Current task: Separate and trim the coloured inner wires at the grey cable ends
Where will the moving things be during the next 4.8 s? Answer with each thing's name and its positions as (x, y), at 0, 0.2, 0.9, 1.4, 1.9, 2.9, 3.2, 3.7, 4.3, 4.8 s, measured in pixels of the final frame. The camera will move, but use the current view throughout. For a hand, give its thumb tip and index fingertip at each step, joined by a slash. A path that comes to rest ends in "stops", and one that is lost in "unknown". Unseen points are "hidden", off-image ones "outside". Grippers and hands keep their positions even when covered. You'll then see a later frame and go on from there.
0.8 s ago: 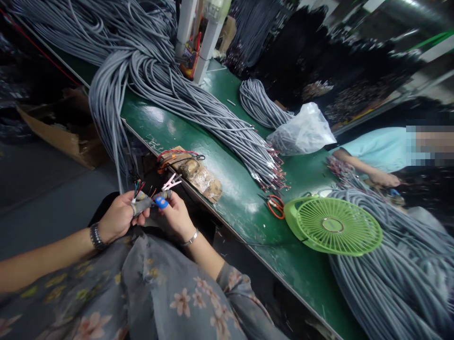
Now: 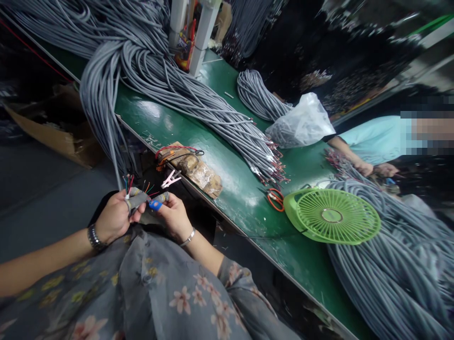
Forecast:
grey cable with coloured inner wires: (127, 196) (124, 195) (139, 189) (135, 197) (137, 191) (136, 191) (137, 193) (128, 193) (134, 192) (138, 203)
left hand: (147, 201)/(140, 202) (148, 197)/(136, 202) (163, 199)/(152, 201) (161, 203)/(148, 207) (161, 195)/(150, 200) (159, 195)/(150, 198) (159, 195)/(150, 199) (155, 196)/(142, 197) (157, 196)/(149, 197) (159, 209)/(151, 212)
right hand: (145, 203)/(156, 204) (145, 212)/(154, 209) (175, 163)/(163, 174) (179, 164)/(165, 179) (174, 165)/(166, 176) (173, 168)/(167, 179) (172, 170)/(168, 177) (171, 168)/(166, 178) (171, 170)/(167, 177) (156, 194)/(162, 199)

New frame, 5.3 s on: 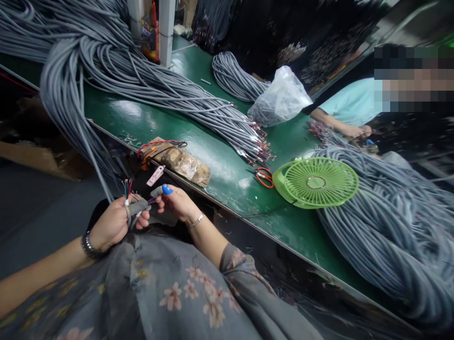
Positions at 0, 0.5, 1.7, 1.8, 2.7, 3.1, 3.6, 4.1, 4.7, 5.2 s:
grey cable with coloured inner wires: (127, 202) (133, 209) (119, 206) (118, 206) (120, 206) (116, 204) (115, 203) (117, 205) (110, 200) (123, 190)
left hand: (153, 207)/(144, 206) (155, 223)/(144, 217) (143, 206)/(133, 208) (142, 205)/(133, 207) (146, 205)/(138, 209) (144, 203)/(133, 208) (140, 203)/(133, 203) (145, 204)/(135, 206) (138, 198)/(130, 201) (144, 197)/(141, 198)
right hand: (158, 186)/(154, 196) (133, 204)/(148, 203) (133, 193)/(145, 198) (132, 195)/(144, 198) (130, 198)/(144, 199) (136, 196)/(143, 196) (134, 197)/(147, 200) (129, 194)/(143, 195) (163, 169)/(160, 184) (157, 162)/(150, 176)

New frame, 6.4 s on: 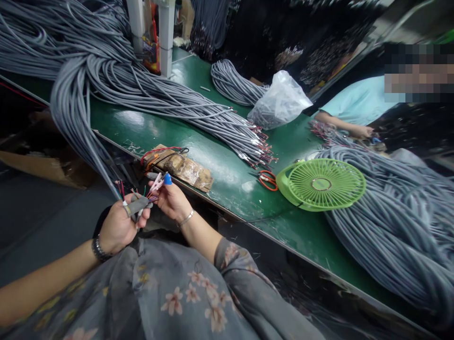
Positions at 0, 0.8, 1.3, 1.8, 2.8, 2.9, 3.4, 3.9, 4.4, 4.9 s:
grey cable with coloured inner wires: (124, 203) (121, 205) (127, 204) (131, 212) (135, 211) (135, 215) (122, 211) (124, 213) (125, 213) (121, 212)
left hand: (148, 203)/(141, 202) (144, 202)/(137, 201) (152, 198)/(142, 202) (156, 209)/(146, 214) (159, 219)/(149, 217) (158, 223)/(147, 221) (145, 207)/(139, 212) stops
right hand: (158, 168)/(150, 180) (159, 171)/(152, 182) (159, 167)/(154, 177) (149, 200)/(155, 200) (139, 206)/(152, 206) (134, 210)/(149, 208) (142, 197)/(153, 204) (137, 201)/(148, 203) (134, 206)/(144, 203) (164, 179)/(164, 193)

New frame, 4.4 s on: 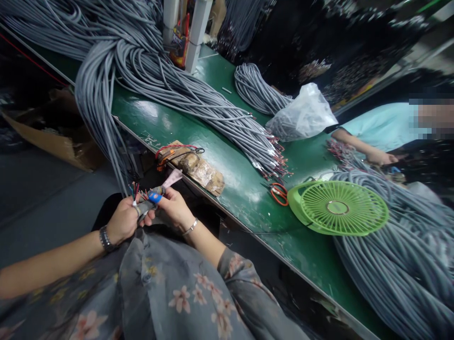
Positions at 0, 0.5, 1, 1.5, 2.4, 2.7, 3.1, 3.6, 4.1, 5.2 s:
grey cable with coloured inner wires: (135, 203) (131, 202) (140, 190) (142, 190) (138, 195) (142, 192) (139, 195) (137, 191) (141, 191) (139, 195)
left hand: (157, 205)/(148, 207) (158, 203)/(147, 205) (168, 197)/(157, 196) (167, 194)/(159, 196) (166, 199)/(153, 198) (166, 195)/(156, 196) (165, 200)/(153, 198) (165, 196)/(154, 195) (167, 196)/(158, 197) (163, 197)/(154, 194)
right hand: (144, 197)/(153, 196) (175, 175)/(173, 188) (172, 168)/(166, 179) (178, 159)/(163, 175) (170, 169)/(164, 176) (172, 166)/(166, 175) (179, 163)/(166, 179) (178, 171)/(170, 184) (175, 165)/(168, 177) (175, 163)/(161, 175)

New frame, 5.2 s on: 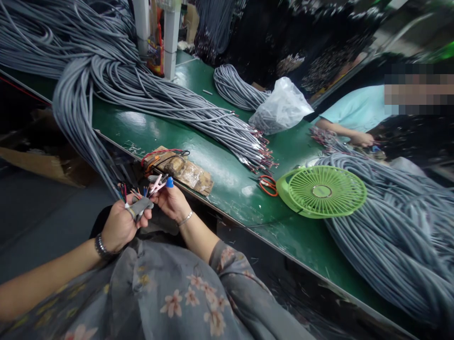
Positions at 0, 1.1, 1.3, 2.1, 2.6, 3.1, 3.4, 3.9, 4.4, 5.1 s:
grey cable with coloured inner wires: (126, 205) (119, 207) (118, 206) (121, 207) (121, 216) (118, 212) (119, 206) (126, 206) (122, 211) (110, 232)
left hand: (150, 204)/(143, 203) (146, 206)/(138, 205) (145, 205)/(137, 205) (148, 203)/(142, 208) (148, 212)/(138, 222) (143, 208)/(138, 215) (145, 201)/(139, 204) (152, 202)/(144, 208) (145, 200)/(147, 205) (150, 230)/(152, 223)
right hand: (161, 169)/(150, 183) (161, 172)/(155, 180) (160, 172)/(153, 180) (162, 170)/(156, 180) (135, 208)/(145, 206) (141, 199)/(149, 203) (164, 170)/(153, 184) (165, 167)/(152, 181) (162, 183)/(161, 195) (155, 222)/(157, 221)

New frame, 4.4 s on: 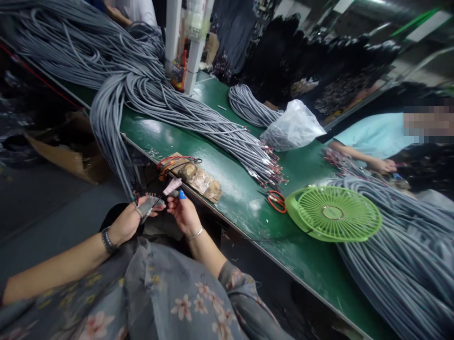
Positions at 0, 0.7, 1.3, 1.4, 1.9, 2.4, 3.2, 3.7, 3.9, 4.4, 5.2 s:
grey cable with coloured inner wires: (137, 206) (124, 224) (123, 227) (123, 226) (121, 216) (127, 208) (126, 208) (127, 202) stops
left hand: (159, 199)/(158, 204) (159, 227)/(161, 222) (164, 224)/(159, 230) (169, 224)/(161, 230) (163, 224)/(159, 224) (165, 216)/(159, 218) (160, 217)/(156, 222) (162, 209)/(157, 215) (164, 210)/(157, 218) (166, 213)/(157, 221) (163, 216)/(154, 220)
right hand: (174, 185)/(172, 196) (165, 220)/(165, 220) (164, 216)/(166, 217) (162, 217)/(167, 217) (151, 214)/(164, 214) (159, 208)/(166, 211) (152, 204)/(161, 208) (167, 197)/(173, 202) (165, 193)/(168, 200) (158, 198)/(164, 203) (157, 208)/(160, 206)

